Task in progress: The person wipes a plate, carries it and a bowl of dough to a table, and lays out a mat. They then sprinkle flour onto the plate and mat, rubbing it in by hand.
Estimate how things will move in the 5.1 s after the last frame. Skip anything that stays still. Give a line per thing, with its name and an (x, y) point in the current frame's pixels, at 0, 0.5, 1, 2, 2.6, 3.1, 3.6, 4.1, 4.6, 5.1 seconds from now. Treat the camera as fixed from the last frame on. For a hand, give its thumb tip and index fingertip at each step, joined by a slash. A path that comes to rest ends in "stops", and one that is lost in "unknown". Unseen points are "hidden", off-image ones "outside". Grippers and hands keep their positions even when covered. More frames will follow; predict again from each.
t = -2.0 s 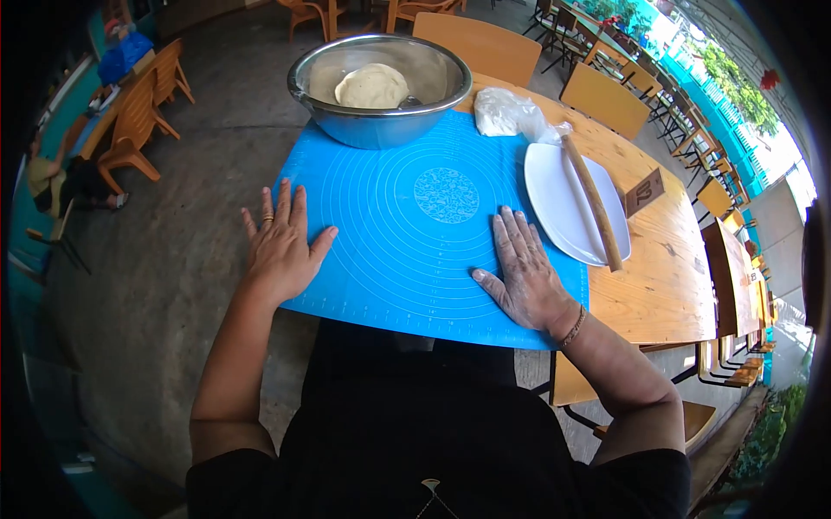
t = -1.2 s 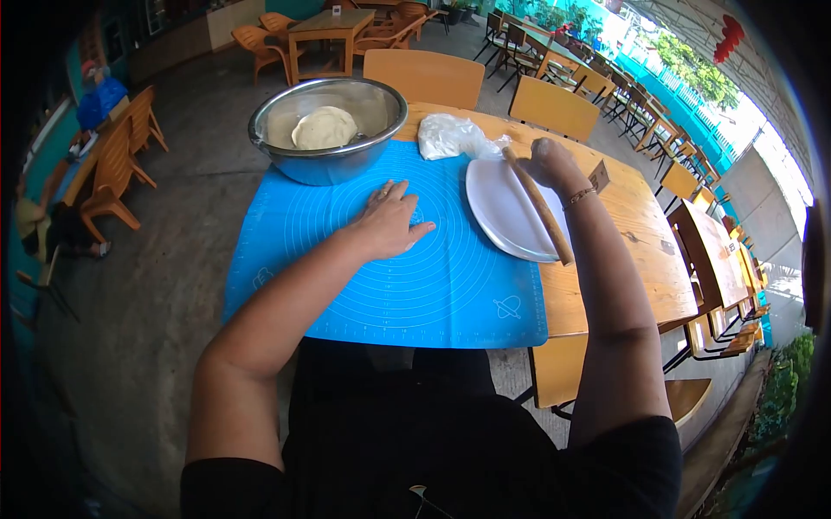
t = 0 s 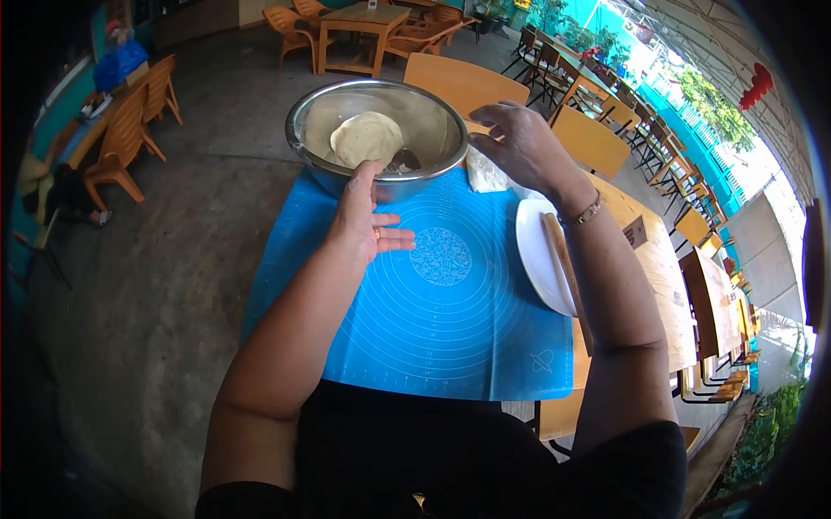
left hand: (382, 157)/(379, 189) (382, 158)/(384, 185) (381, 159)/(385, 181) (386, 154)/(382, 178) (395, 156)/(383, 176) (398, 159)/(382, 180) (387, 201)/(370, 203) (371, 297)/(357, 253) (378, 301)/(364, 257) (508, 233)/(495, 240)
right hand: (478, 133)/(484, 115) (390, 181)/(407, 177) (395, 173)/(395, 167) (414, 260)/(443, 220) (446, 286)/(477, 240) (436, 350)/(447, 293) (358, 300)/(381, 245) (436, 345)/(454, 288) (494, 340)/(510, 297) (586, 286)/(590, 283)

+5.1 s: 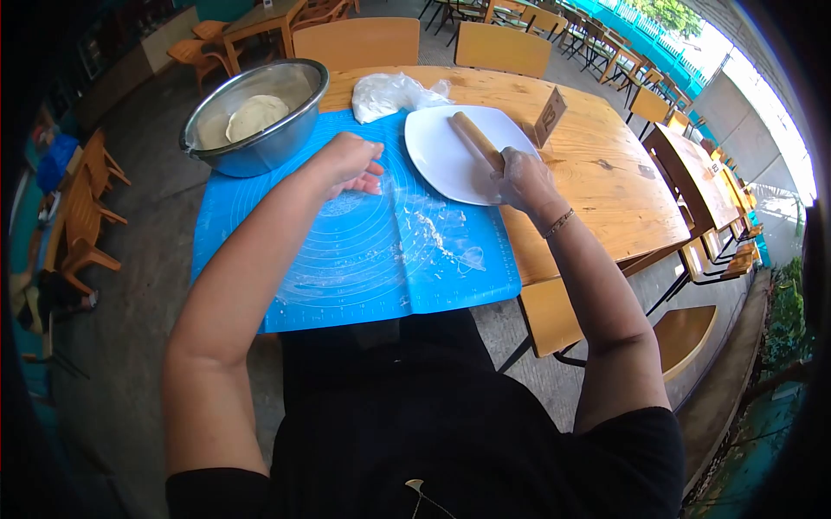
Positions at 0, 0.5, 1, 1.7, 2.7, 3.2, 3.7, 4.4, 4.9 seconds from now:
white square plate: (467, 153) (479, 150) (387, 139) (226, 180) (165, 286) (171, 284) (187, 284) (303, 226) (349, 218)
wooden rolling pin: (499, 162) (524, 158) (580, 147) (452, 171) stops
left hand: (382, 143)/(378, 156) (440, 143)/(442, 142) (295, 133)/(313, 121) (122, 222)/(138, 196) (102, 336)/(104, 302) (114, 330)/(118, 298) (129, 321)/(136, 289) (259, 261)/(260, 220) (292, 246)/(299, 213)
right hand: (501, 169)/(508, 166) (515, 151)/(521, 149) (571, 143)/(569, 142) (432, 239)/(452, 195) (268, 135)/(284, 121) (273, 148)/(282, 140) (282, 103)/(270, 107) (341, 239)/(332, 198) (322, 248)/(320, 199)

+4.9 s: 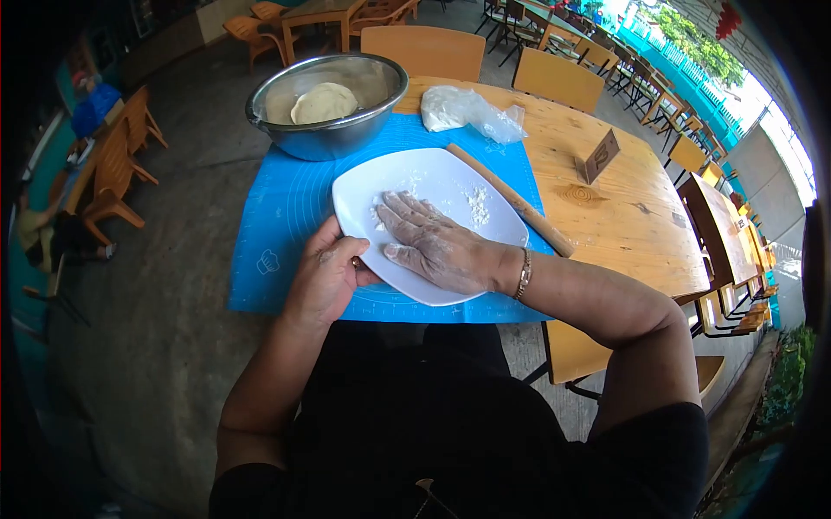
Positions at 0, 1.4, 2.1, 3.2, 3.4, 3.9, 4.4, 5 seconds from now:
white square plate: (428, 221) (447, 237) (416, 184) (505, 230) (504, 193) (502, 196) (500, 195) (495, 160)
left hand: (365, 237)/(374, 206) (377, 239)/(390, 203) (348, 197)/(357, 167) (442, 188)/(462, 174) (433, 181)/(448, 162) (438, 192)/(446, 169) (429, 173)/(442, 154) (428, 152)/(436, 134)
right hand: (394, 244)/(393, 196) (426, 203)/(423, 162) (450, 197)/(454, 157) (464, 212)/(455, 189) (486, 238)/(465, 214) (520, 242)/(520, 199) (491, 168)/(491, 128) (506, 210)/(512, 168)

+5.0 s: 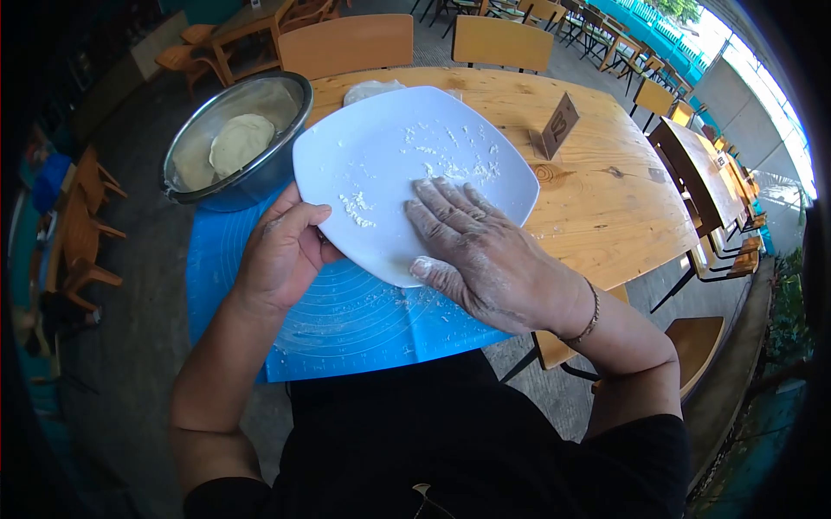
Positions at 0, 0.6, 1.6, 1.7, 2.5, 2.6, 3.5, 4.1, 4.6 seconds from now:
white square plate: (413, 182) (397, 187) (469, 116) (474, 119) (510, 159) stops
table number sign 02: (558, 126) (558, 126) (558, 126) (558, 126) (558, 126) (565, 120) (578, 127) stops
left hand: (323, 201)/(338, 166) (308, 218)/(325, 178) (358, 127)/(367, 129) (350, 173)/(352, 160) (265, 308)/(261, 280) (275, 309)/(275, 281) (281, 307)/(280, 283) (242, 300)/(238, 282) (250, 301)/(243, 288)
right hand: (427, 257)/(434, 191) (462, 219)/(471, 160) (555, 138)/(548, 144) (548, 143)/(543, 148) (580, 185)/(571, 190) (572, 185)/(562, 190) (572, 180)/(572, 193) (566, 133)/(567, 151) (508, 139)/(518, 147)

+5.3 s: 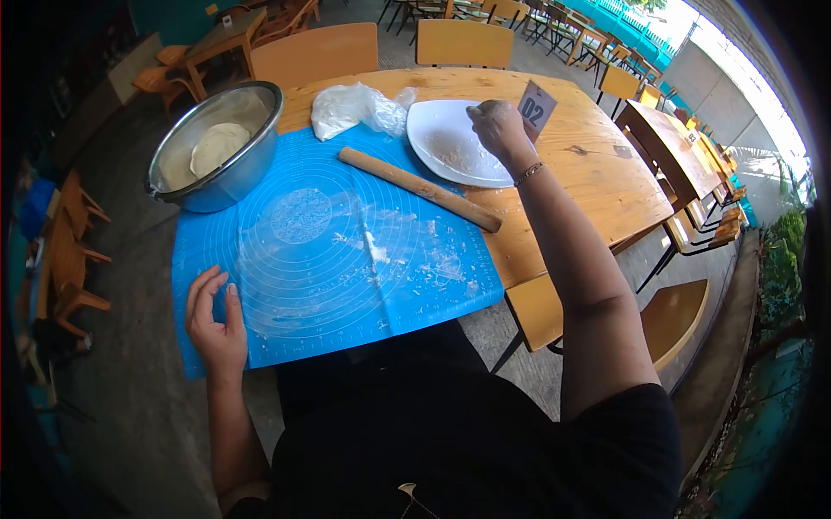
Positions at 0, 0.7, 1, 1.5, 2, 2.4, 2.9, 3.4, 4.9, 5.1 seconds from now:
left hand: (227, 285)/(223, 275) (235, 285)/(218, 267) (233, 280)/(214, 260) (246, 275)/(223, 254) (244, 266)/(221, 248) (237, 264)/(213, 244) (341, 128)/(326, 104) (280, 154)/(316, 147) (119, 307)/(95, 288) (155, 429)/(139, 431)
right hand: (471, 112)/(475, 120) (361, 180)/(362, 160) (365, 176)/(372, 149) (388, 147)/(399, 128) (386, 140)/(388, 136) (352, 122)/(337, 147) (308, 134)/(268, 167) (282, 165)/(278, 147) (340, 167)/(304, 137) (295, 169)/(272, 137)

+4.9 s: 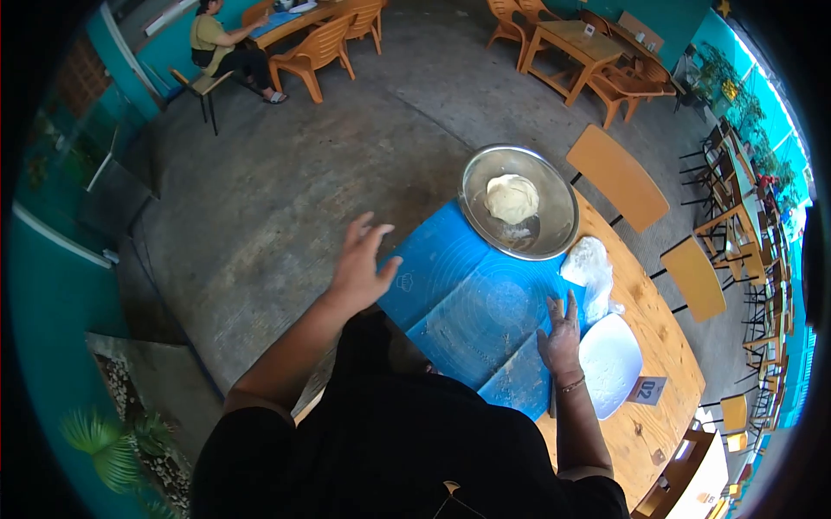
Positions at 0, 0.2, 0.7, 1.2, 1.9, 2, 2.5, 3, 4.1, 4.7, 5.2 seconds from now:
left hand: (393, 258)/(388, 228) (303, 271)/(288, 256) (268, 316)/(265, 322) (194, 306)/(196, 313) (225, 282)/(226, 282) (216, 261)/(217, 261) (199, 236)/(200, 243) (215, 120)/(214, 125) (310, 67)/(304, 72) (367, 41)/(365, 47) (368, 37)/(366, 41)
right hand: (546, 327)/(553, 295) (532, 317)/(544, 285) (387, 242)/(394, 221) (418, 250)/(428, 251) (398, 197)/(412, 198) (380, 174)/(393, 176) (349, 149)/(360, 152) (369, 150)/(374, 157) (440, 68)/(443, 70) (480, 34)/(482, 34) (447, 14)/(449, 16)

